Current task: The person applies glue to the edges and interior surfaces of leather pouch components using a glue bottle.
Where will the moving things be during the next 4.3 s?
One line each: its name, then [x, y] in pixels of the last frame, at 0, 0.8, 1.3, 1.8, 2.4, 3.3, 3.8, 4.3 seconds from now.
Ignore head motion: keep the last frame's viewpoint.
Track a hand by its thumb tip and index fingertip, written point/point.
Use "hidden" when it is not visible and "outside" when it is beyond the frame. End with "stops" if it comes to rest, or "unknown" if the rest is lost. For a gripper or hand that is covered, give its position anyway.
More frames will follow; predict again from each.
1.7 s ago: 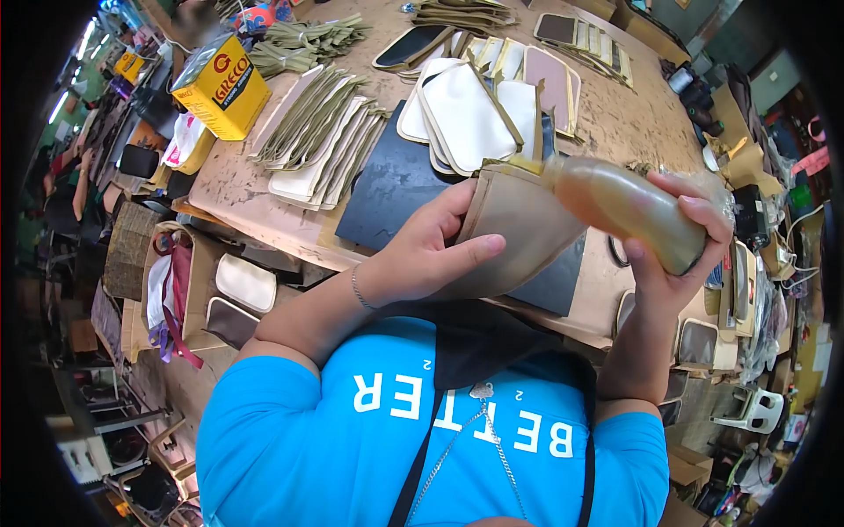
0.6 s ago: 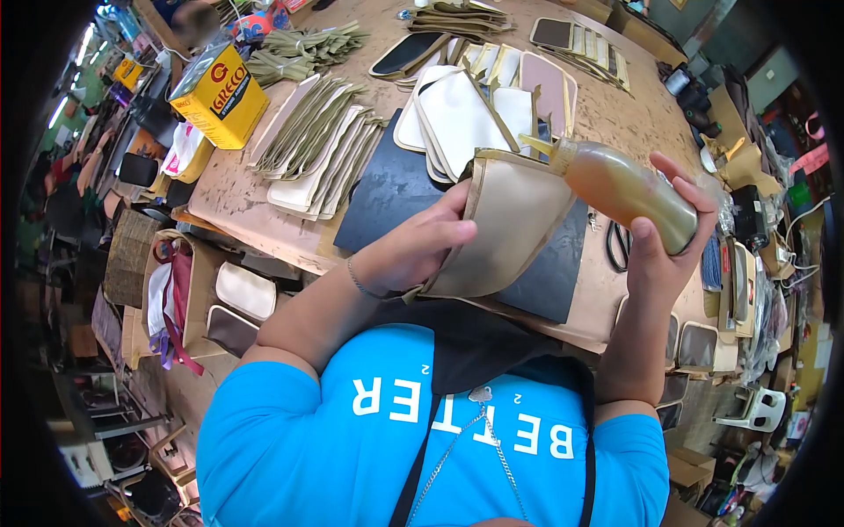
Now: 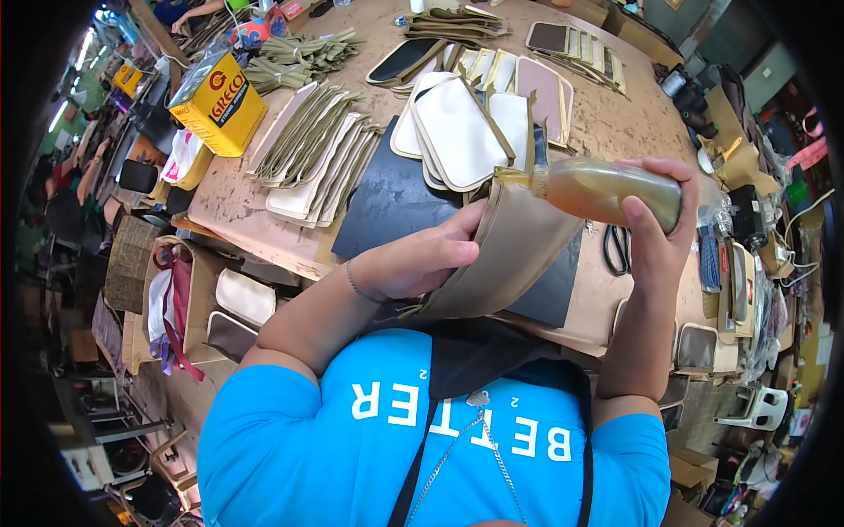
glue squeeze bottle: [607, 192] [595, 203] [585, 204] [575, 217] [562, 227] [550, 239] [543, 243] [532, 273]
cream and mauve woven pouch: [512, 248] [500, 251] [499, 250] [496, 249] [507, 233] [500, 221] [496, 215] [491, 209]
left hand: [483, 245]/[523, 206] [478, 232]/[521, 204] [469, 223]/[516, 201] [457, 204]/[511, 189] [428, 152]/[507, 170] [400, 129]/[500, 147] [395, 123]/[497, 138] [387, 119]/[483, 128]
right hand: [627, 198]/[650, 161] [609, 212]/[636, 173] [597, 216]/[627, 175] [581, 228]/[611, 185] [570, 239]/[597, 194] [556, 254]/[580, 206] [550, 260]/[576, 211] [537, 288]/[556, 244]

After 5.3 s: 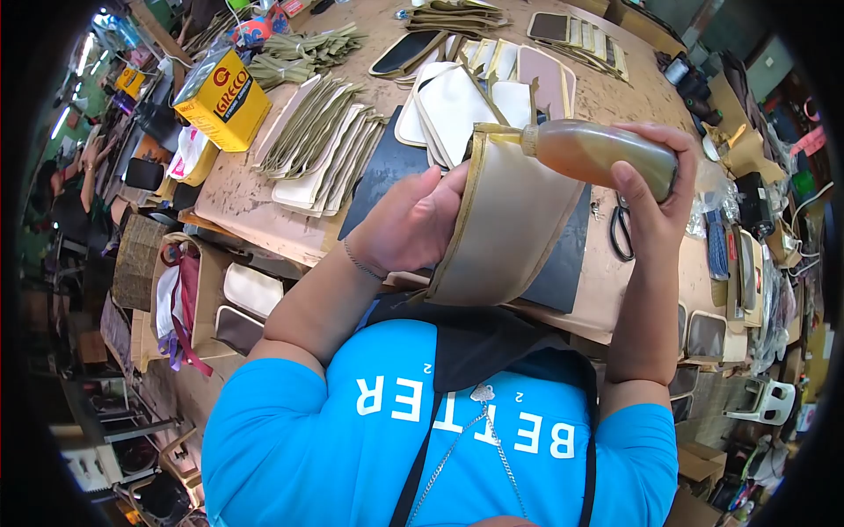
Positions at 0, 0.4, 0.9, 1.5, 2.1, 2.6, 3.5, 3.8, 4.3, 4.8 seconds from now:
glue squeeze bottle: [601, 155] [587, 174] [566, 214] [539, 255] [539, 251] [541, 228] [600, 124] [602, 127] [668, 172] [644, 192]
cream and mauve woven pouch: [509, 217] [503, 218] [508, 212] [487, 179] [488, 181] [490, 183] [558, 200] [546, 202] [511, 150] [492, 164]
left hand: [435, 151]/[501, 163] [429, 145]/[501, 158] [411, 124]/[503, 142] [376, 91]/[476, 101] unknown
right hand: [616, 164]/[645, 130] [603, 181]/[628, 143] [575, 226]/[597, 179] [542, 273]/[557, 230] [544, 270]/[559, 225] [543, 252]/[571, 199] [630, 127]/[591, 129] [638, 139]/[617, 128] [716, 201]/[711, 154] [686, 225]/[712, 170]

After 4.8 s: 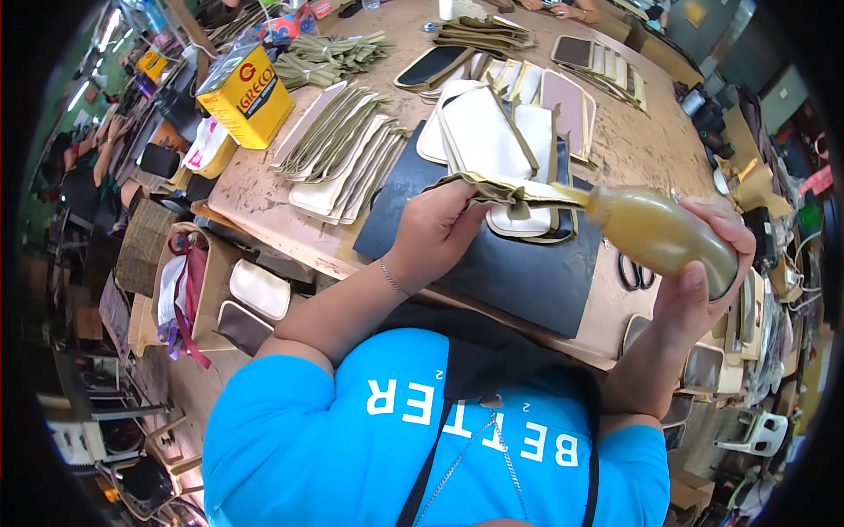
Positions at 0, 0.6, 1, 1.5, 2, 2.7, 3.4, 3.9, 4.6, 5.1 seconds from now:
glue squeeze bottle: [659, 235] [643, 243] [644, 233] [638, 220] [634, 208] [641, 202] [625, 195] [616, 203] [594, 224] [578, 239]
cream and mauve woven pouch: [517, 192] [512, 188] [527, 200] [534, 229] [532, 237] [541, 233] [536, 238] [532, 241] [531, 240] [531, 228]
left hand: [488, 207]/[486, 196] [483, 206]/[479, 198] [496, 216]/[493, 211] [506, 222]/[520, 214] [509, 230]/[521, 222] [507, 222]/[532, 209] unknown
right hand: [694, 269]/[723, 216] [649, 278]/[707, 235] [646, 274]/[709, 235] [630, 250]/[690, 223] [620, 238]/[680, 214] [649, 218]/[692, 194] [641, 200]/[667, 178] [632, 207]/[655, 182] [610, 228]/[630, 197] [586, 243]/[611, 209]

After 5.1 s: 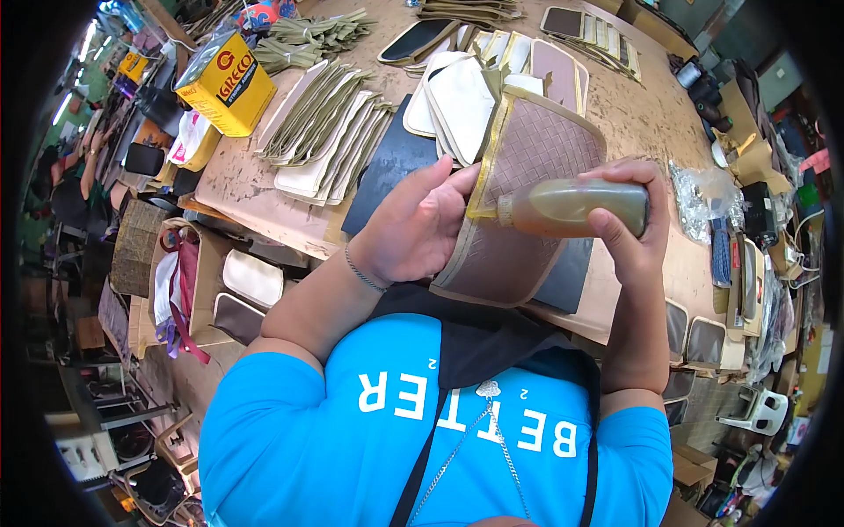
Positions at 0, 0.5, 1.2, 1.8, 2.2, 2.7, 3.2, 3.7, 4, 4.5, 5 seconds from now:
glue squeeze bottle: [576, 208] [555, 230] [532, 275] [557, 263] [662, 154] [643, 148] [611, 181] [589, 213] [571, 236] [553, 269] [538, 284]
cream and mauve woven pouch: [525, 198] [515, 188] [491, 170] [502, 176] [524, 204] [522, 211] [519, 207] [516, 195] [510, 191] [489, 181] [485, 181]
left hand: [446, 143]/[516, 172] [417, 126]/[507, 152] [382, 115]/[477, 122] [405, 126]/[494, 137] [433, 155]/[509, 176] [437, 162]/[509, 181] [434, 150]/[511, 173] [413, 137]/[503, 160] [401, 131]/[494, 148] [377, 120]/[488, 131] [381, 126]/[486, 133]
right hand: [586, 213]/[611, 176] [562, 240]/[585, 195] [534, 290]/[554, 245] [563, 277]/[587, 219] [692, 161]/[701, 136] [667, 145]/[680, 124] [632, 177]/[648, 148] [601, 210]/[624, 173] [579, 234]/[602, 191] [558, 276]/[584, 228] [542, 294]/[569, 241]

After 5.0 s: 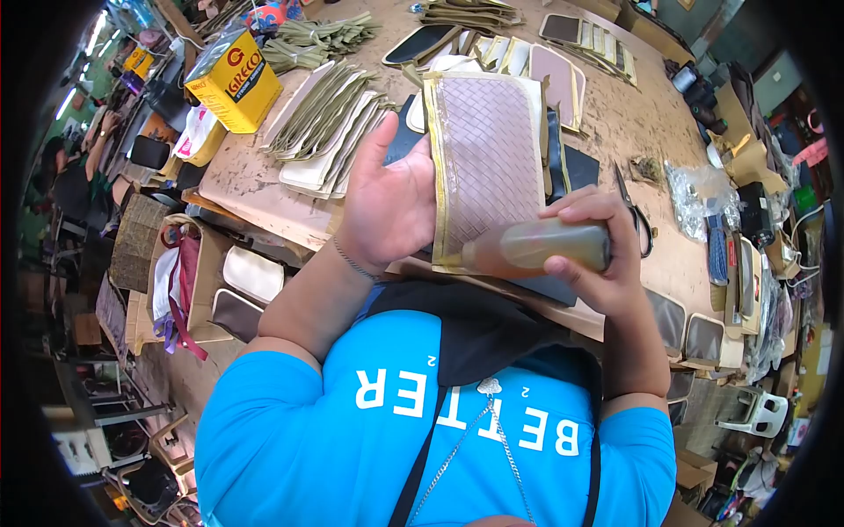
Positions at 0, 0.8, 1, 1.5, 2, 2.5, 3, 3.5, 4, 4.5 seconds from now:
glue squeeze bottle: [539, 249] [702, 190] [702, 211] [670, 239] [669, 247] stops
cream and mauve woven pouch: [487, 169] [463, 113] [465, 121] [310, 59] [219, 190] [236, 186] stops
left hand: [391, 110]/[487, 121] [486, 212]/[484, 151] [486, 220]/[488, 157] [343, 128]/[288, 69] [181, 192]/[198, 175] [200, 186]/[218, 171] [211, 190]/[226, 202] [212, 203]/[222, 224] [305, 109]/[297, 112] [499, 155]/[487, 142]
right hand: [543, 269]/[567, 217] [717, 213]/[704, 193] [716, 230]/[712, 225] [667, 256]/[676, 268] [601, 177]/[604, 164] [518, 194]/[510, 183] [514, 192]/[509, 185] [515, 193]/[510, 185] [517, 195]/[512, 185] [523, 198]/[520, 191]

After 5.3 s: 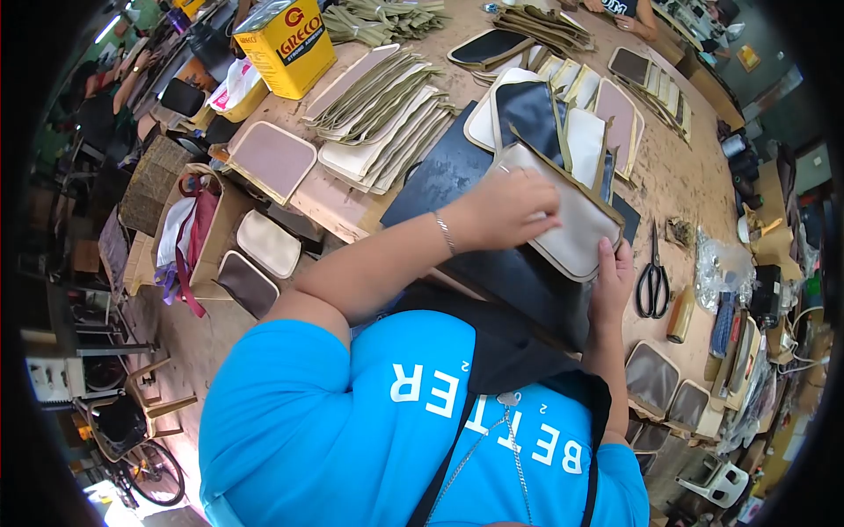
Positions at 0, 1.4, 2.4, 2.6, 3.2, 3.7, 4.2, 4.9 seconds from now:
glue squeeze bottle: [682, 314] [682, 314] [682, 314] [682, 314] [682, 314] [682, 314] [687, 312] [736, 310]
cream pouch with olive zipper: [561, 217] [571, 166] [546, 208] [571, 246] [579, 295] [596, 254] [601, 208] [584, 237]
left hand: [557, 229]/[548, 215] [365, 192]/[393, 144] [581, 253]/[602, 245] [586, 265]/[605, 248] [601, 299]/[611, 276] [638, 246]/[630, 237] [617, 224]/[631, 181] [584, 291]/[602, 261]
right hand: [605, 240]/[598, 231] [612, 209]/[611, 194] [597, 262]/[601, 248] [607, 280]/[611, 266] [636, 312]/[634, 296] [683, 291]/[683, 278] [680, 328]/[697, 321] [759, 359]/[777, 301]

